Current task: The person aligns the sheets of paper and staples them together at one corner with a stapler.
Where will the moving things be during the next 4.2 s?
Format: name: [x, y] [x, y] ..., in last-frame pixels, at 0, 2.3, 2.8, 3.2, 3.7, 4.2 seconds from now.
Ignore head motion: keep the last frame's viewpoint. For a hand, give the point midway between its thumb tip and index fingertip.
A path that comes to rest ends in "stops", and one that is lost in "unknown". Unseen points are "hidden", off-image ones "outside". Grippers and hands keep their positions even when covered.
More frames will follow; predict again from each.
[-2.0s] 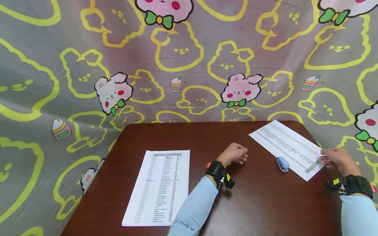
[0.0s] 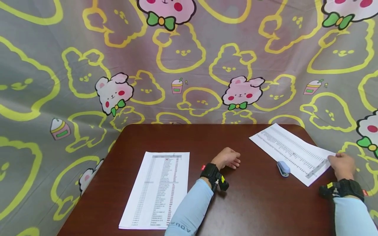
printed paper sheet: [292, 152] [275, 145] [261, 136] [256, 139] [249, 149] [244, 152]
left hand: [230, 155] [225, 143] [213, 138] [209, 138] [202, 132] [199, 136]

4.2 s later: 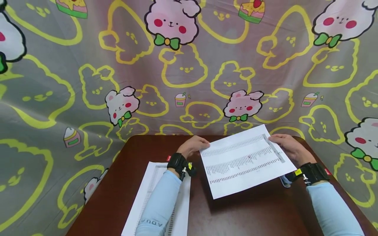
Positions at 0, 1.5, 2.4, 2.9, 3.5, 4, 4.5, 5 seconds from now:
printed paper sheet: [246, 161] [214, 156] [190, 165] [175, 176] [167, 185] [160, 193] stops
left hand: [202, 145] [174, 151] [156, 174] [154, 164] [145, 171] [138, 177] [136, 180] [135, 182]
right hand: [256, 138] [236, 140] [210, 144] [196, 148] [186, 151] [180, 156] [178, 157] [177, 159]

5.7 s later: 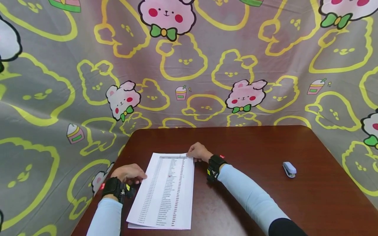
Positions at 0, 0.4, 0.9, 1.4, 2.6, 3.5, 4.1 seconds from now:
printed paper sheet: [164, 190] [164, 190] [165, 190] [166, 190] [169, 188] [171, 178] [182, 161]
stack of printed paper: hidden hidden hidden hidden [174, 184] [171, 176] [173, 161]
left hand: [141, 176] [143, 176] [143, 176] [141, 166] [149, 163] [147, 154] [154, 140]
right hand: [180, 154] [181, 154] [184, 152] [190, 152] [190, 158] [191, 150] [199, 133]

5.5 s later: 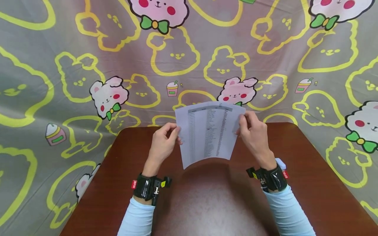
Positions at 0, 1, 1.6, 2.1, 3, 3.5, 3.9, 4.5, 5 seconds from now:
printed paper sheet: [209, 132] [212, 137] [211, 136] [212, 135] [212, 149] [215, 168] [216, 178] [216, 183] [217, 184]
stack of printed paper: [209, 132] [212, 137] [211, 136] [212, 135] [212, 149] [215, 168] [216, 178] [216, 183] [217, 184]
left hand: [173, 130] [178, 132] [179, 133] [179, 133] [176, 136] [181, 151] [183, 161] [184, 166] [181, 164]
right hand: [230, 118] [230, 123] [229, 124] [228, 125] [229, 124] [225, 141] [224, 152] [223, 156] [231, 154]

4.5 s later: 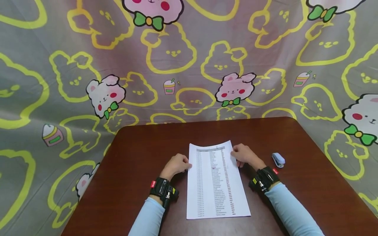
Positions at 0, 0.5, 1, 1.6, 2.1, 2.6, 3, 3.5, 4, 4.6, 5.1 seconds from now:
small light blue stapler: [278, 159] [278, 159] [278, 159] [278, 159] [279, 160] [277, 160] [259, 153] [239, 147] [237, 147] stops
left hand: [182, 164] [180, 162] [183, 152] [180, 149] [178, 149] [177, 151] [177, 151] [175, 154] [177, 150] [177, 150] [181, 152]
right hand: [222, 153] [230, 151] [250, 145] [264, 148] [264, 150] [263, 151] [247, 145] [228, 140] [227, 139] [227, 152] [226, 153]

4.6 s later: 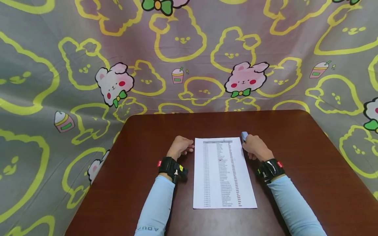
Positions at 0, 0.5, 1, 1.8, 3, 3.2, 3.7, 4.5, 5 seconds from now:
printed paper sheet: [222, 171] [222, 171] [224, 173] [220, 171] [234, 181] [236, 181] [242, 182] [233, 179] [235, 179]
stack of printed paper: [222, 171] [222, 171] [224, 173] [220, 171] [234, 181] [236, 181] [242, 182] [233, 179] [235, 179]
left hand: [184, 141] [188, 143] [190, 145] [186, 143] [198, 150] [199, 150] [203, 151] [196, 149] [199, 147]
right hand: [235, 145] [234, 145] [234, 146] [233, 140] [240, 151] [241, 151] [245, 150] [239, 148] [242, 149]

